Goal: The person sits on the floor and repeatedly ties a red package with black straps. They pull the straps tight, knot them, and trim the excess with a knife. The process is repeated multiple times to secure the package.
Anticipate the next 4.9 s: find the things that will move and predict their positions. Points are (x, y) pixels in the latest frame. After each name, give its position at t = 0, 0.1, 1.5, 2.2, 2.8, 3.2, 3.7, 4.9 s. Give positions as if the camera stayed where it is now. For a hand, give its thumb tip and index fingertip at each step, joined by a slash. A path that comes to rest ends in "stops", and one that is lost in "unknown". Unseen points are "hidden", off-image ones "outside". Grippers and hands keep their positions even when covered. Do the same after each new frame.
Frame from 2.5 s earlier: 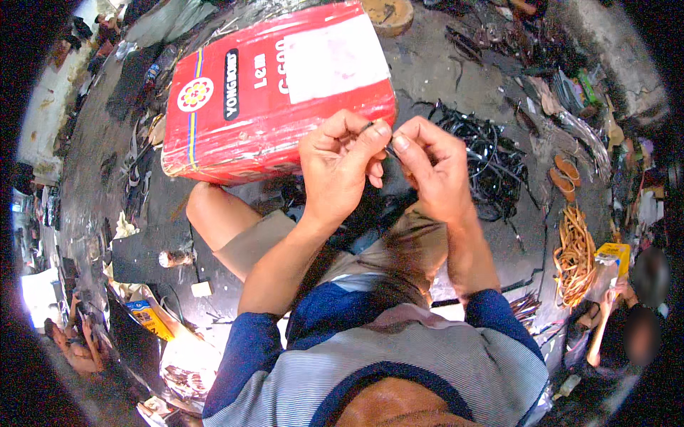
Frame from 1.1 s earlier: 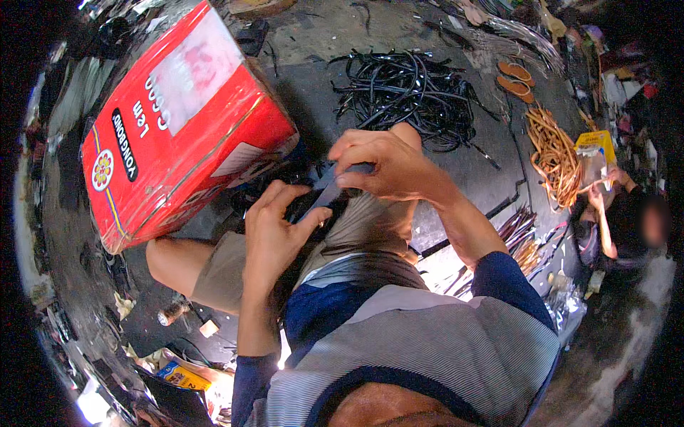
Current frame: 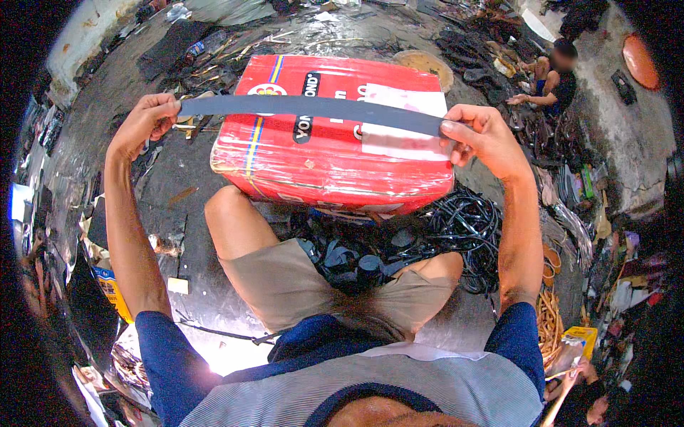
black strap with grey backing: (310, 106) (302, 119) (325, 119) (327, 121) (338, 125) (332, 127) (316, 130) (406, 209)
left hand: (180, 109)/(173, 120) (173, 112)/(167, 105) (420, 140)/(421, 129) (420, 130)/(418, 126) (436, 131)/(436, 128) (432, 132)/(431, 131) (428, 132)/(428, 132) (418, 142)/(445, 126)
right hand: (443, 128)/(442, 134) (428, 130)/(427, 134) (439, 140)/(441, 131) (439, 124)/(443, 129) (466, 110)/(448, 127) (436, 116)/(433, 118) (408, 170)/(407, 172) (417, 221)/(421, 219)

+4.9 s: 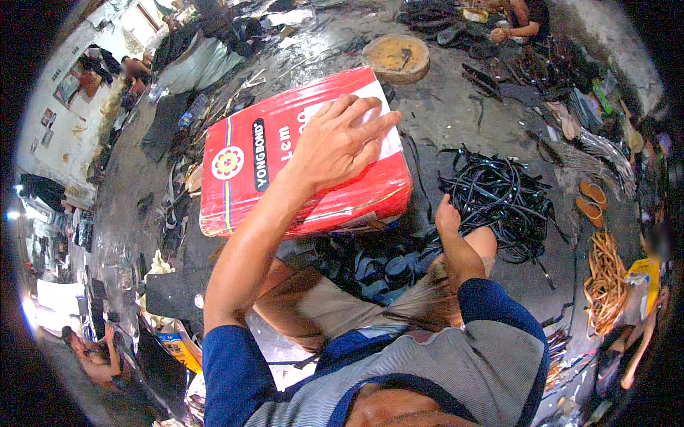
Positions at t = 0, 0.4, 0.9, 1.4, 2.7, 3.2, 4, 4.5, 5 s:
black strap with grey backing: (430, 197) (484, 206) hidden hidden hidden hidden hidden hidden hidden
black strap with grey backing: hidden hidden (417, 278) (389, 264) (280, 164) (279, 161) (281, 161) (294, 159) (292, 166)
left hand: (375, 142)/(395, 114) (421, 271)/(418, 248) (424, 284)/(421, 273) (344, 281)/(343, 273) (374, 141)/(370, 130) (378, 135)/(374, 128) (380, 134)/(379, 132) (406, 126)/(403, 126) (394, 128)/(394, 124)
right hand: (443, 206)/(448, 202) (527, 181)/(524, 183) (428, 270)/(426, 252) (436, 247)/(439, 241) (388, 136)/(388, 125) (395, 134)/(391, 121) (399, 123)/(413, 118) (429, 113)/(422, 123) (407, 108)/(408, 110)

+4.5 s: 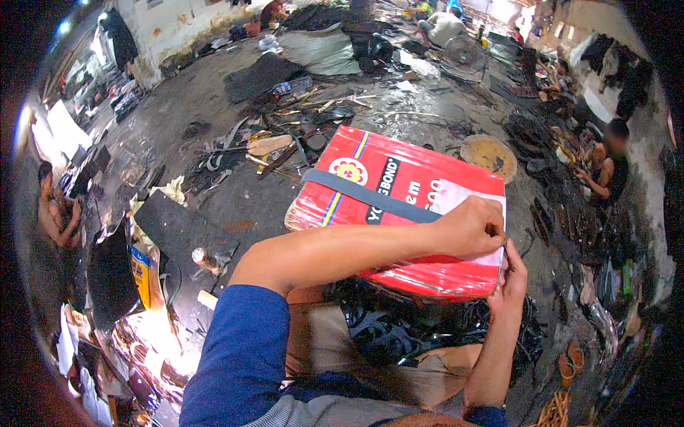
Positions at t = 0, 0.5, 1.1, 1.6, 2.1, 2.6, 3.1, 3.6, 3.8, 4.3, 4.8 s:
black strap with grey backing: (393, 206) (388, 211) (469, 251) (462, 277) (456, 303) hidden hidden hidden hidden hidden hidden
black strap with grey backing: hidden hidden hidden hidden hidden (397, 342) (458, 319) (448, 316) (478, 329) (450, 332) (491, 364)
left hand: (501, 241)/(498, 239) (493, 237)/(494, 234) (489, 235)/(494, 232) (484, 239)/(501, 238) (454, 338)/(472, 331) (398, 347)/(395, 340) (448, 325)/(444, 316) (441, 334)/(445, 313) (414, 354)/(418, 339) (443, 367)/(449, 344) (446, 393)/(480, 334)
right hand: (516, 239)/(506, 243) (498, 221)/(495, 222) (440, 296)/(439, 300) (447, 309)/(452, 307) (471, 312)/(471, 315) (541, 333)/(542, 332) (468, 331)/(471, 321) (506, 304)/(517, 297) (567, 285)/(572, 284) (496, 332)/(499, 328) (490, 373)/(498, 351)

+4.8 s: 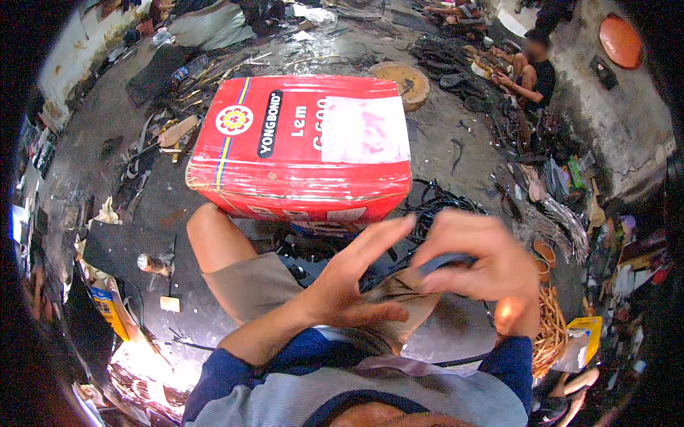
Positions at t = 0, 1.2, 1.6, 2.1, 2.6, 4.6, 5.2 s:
black strap with grey backing: (433, 265) (271, 133) (278, 133) (278, 133) (282, 134) (387, 197) (386, 216)
left hand: (402, 312)/(413, 238) (365, 133)/(370, 118) (377, 148)/(373, 138) (374, 147)/(372, 141) (375, 138)/(372, 137) (387, 148)/(399, 140) (382, 145)/(399, 136)
right hand: (436, 276)/(435, 249) (375, 132)/(384, 124) (388, 146)/(393, 141) (393, 147)/(396, 138) (390, 137)/(403, 131) (385, 231)/(389, 233) (399, 231)/(405, 230)

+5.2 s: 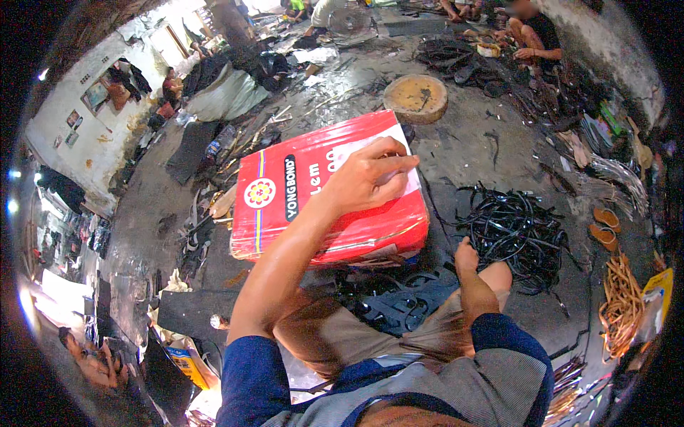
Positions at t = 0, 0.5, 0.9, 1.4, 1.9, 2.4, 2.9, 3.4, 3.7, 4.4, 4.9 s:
black strap with grey backing: (447, 233) (523, 234) hidden hidden hidden hidden hidden hidden hidden hidden hidden
black strap with grey backing: hidden hidden (446, 300) (419, 293) (343, 233) (312, 202) (312, 204) (309, 201) (311, 203) (324, 193) (323, 192)
left hand: (403, 177)/(417, 163) (438, 296)/(439, 276) (445, 314)/(439, 296) (432, 303)/(424, 283) (254, 263)/(250, 269) (399, 171)/(392, 147) (398, 178)/(393, 171) (397, 176)/(395, 170) (394, 171)/(392, 170) (419, 157)/(416, 155) (414, 160)/(411, 157)
right hand: (462, 245)/(468, 243) (570, 216)/(571, 218) (463, 280)/(464, 272) (434, 286)/(440, 282) (456, 192)/(461, 189) (405, 165)/(404, 155) (409, 173)/(411, 168) (413, 171)/(413, 162) (408, 166)/(412, 149) (438, 145)/(438, 161) (423, 143)/(425, 151)

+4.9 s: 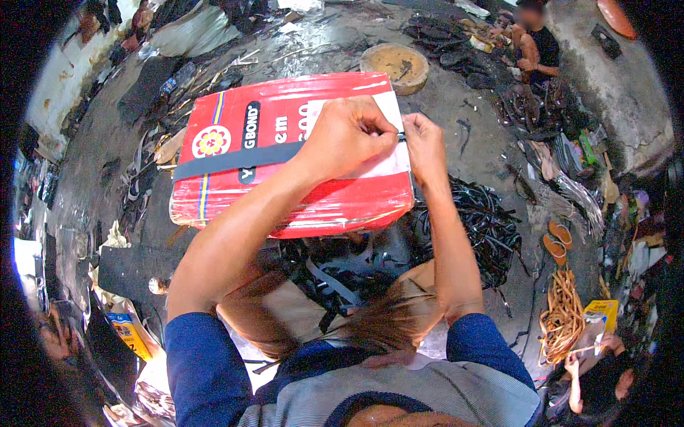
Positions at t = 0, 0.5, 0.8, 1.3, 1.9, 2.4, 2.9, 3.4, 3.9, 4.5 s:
black strap with grey backing: (276, 155) (394, 138) (389, 136) (394, 167) (396, 179) (397, 218) (498, 228) hidden hidden hidden
black strap with grey backing: hidden hidden hidden hidden hidden hidden hidden (388, 285) (339, 246) (261, 152)
left hand: (391, 136)/(388, 132) (392, 134)/(389, 136) (388, 131)/(385, 133) (390, 129)/(389, 130) (380, 141)/(393, 133) (378, 134)/(400, 126) (372, 272)/(368, 254) (394, 295)/(381, 285) (223, 262)/(219, 231) (353, 137)/(350, 106)
right hand: (397, 118)/(397, 126) (389, 178)/(389, 182) (389, 185)/(391, 190) (395, 206)/(396, 210) (403, 220)/(406, 221) (416, 225)/(419, 224) (558, 224)/(555, 224) (385, 306)/(383, 274) (444, 256)/(446, 220) (378, 135)/(380, 122)

